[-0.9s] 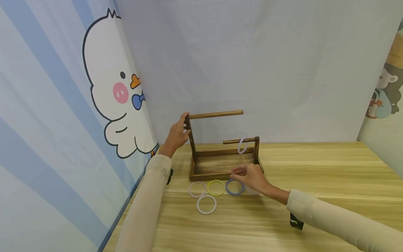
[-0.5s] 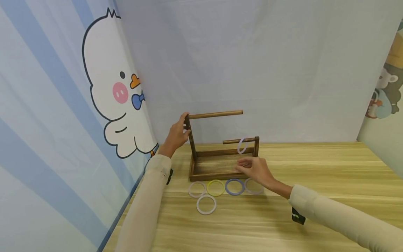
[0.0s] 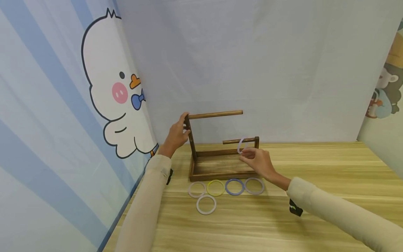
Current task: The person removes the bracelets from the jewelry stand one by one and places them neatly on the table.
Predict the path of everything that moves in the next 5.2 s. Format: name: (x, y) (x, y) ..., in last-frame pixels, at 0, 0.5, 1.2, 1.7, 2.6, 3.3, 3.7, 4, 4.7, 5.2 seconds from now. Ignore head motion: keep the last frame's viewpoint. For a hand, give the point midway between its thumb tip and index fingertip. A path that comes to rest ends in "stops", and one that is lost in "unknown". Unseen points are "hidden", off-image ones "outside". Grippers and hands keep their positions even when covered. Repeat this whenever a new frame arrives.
light purple bracelet: (241, 146) (242, 145) (241, 146) (239, 145) (234, 147) (227, 148) (226, 148) (225, 148) (222, 149) (222, 154)
right hand: (236, 153) (233, 148) (232, 147) (231, 147) (230, 146) (228, 147) (227, 147) (227, 147) (224, 146) (225, 150)

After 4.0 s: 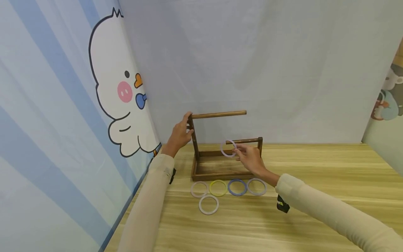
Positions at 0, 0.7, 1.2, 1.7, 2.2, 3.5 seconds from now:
light purple bracelet: (229, 148) (225, 149) (225, 154) (224, 166) (225, 181) (228, 203)
right hand: (231, 147) (227, 146) (228, 150) (227, 159) (228, 171) (229, 186)

